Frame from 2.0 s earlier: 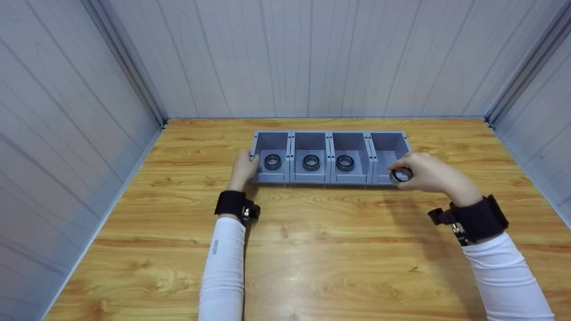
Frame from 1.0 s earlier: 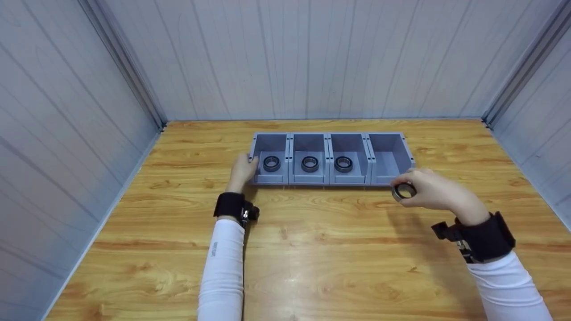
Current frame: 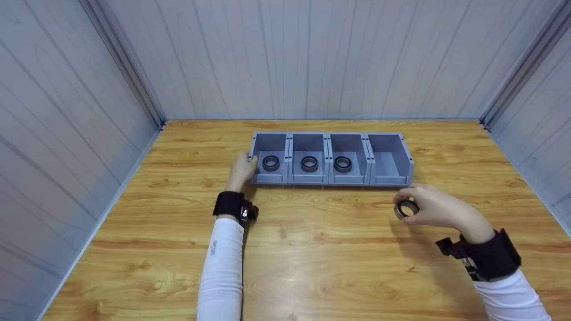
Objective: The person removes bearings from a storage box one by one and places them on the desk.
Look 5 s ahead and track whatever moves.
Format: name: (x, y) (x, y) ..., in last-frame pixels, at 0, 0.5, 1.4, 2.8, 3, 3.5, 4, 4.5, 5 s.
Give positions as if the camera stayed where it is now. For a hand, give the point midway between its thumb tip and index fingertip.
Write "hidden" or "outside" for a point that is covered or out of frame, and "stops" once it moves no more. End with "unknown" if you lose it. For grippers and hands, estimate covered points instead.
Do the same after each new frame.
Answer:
black and silver ring bearing: (407, 210) (407, 217) (405, 233) (402, 237) stops
right hand: (396, 212) (397, 221) (396, 235) (393, 240) (392, 240) (392, 240) (392, 240) (392, 241) (392, 232)

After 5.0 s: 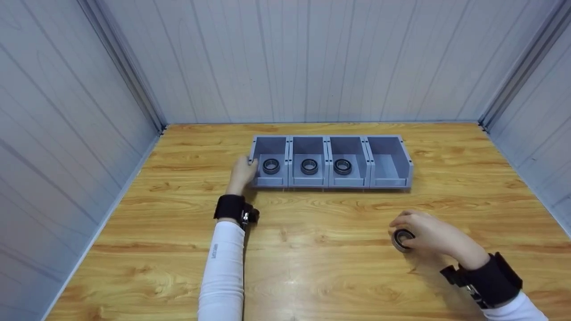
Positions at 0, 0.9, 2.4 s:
right hand: (393, 234) (396, 204) (408, 167)

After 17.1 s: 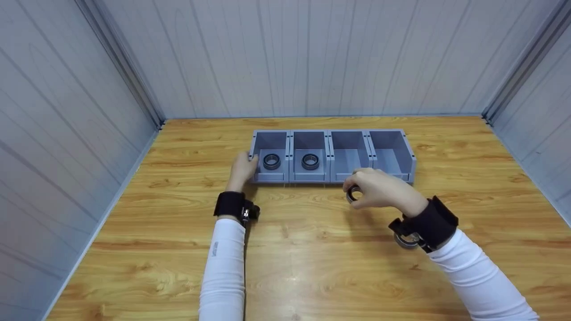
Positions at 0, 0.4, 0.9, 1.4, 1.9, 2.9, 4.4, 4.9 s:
black and silver ring bearing: (355, 194) (356, 200) (357, 207) (357, 212) (356, 220) (358, 232) stops
right hand: (346, 197) (347, 205) (348, 209) (348, 216) (348, 224) (348, 236) stops

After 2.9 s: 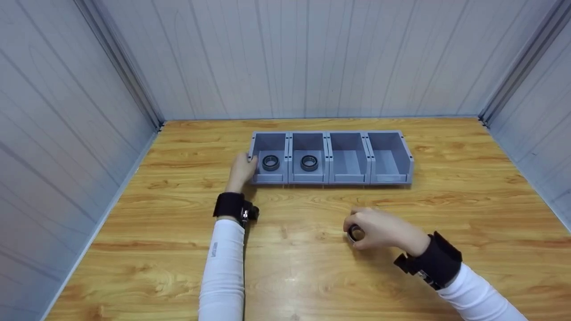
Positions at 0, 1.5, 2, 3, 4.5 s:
right hand: (346, 237) (345, 241) (344, 239) (344, 240) (350, 223)

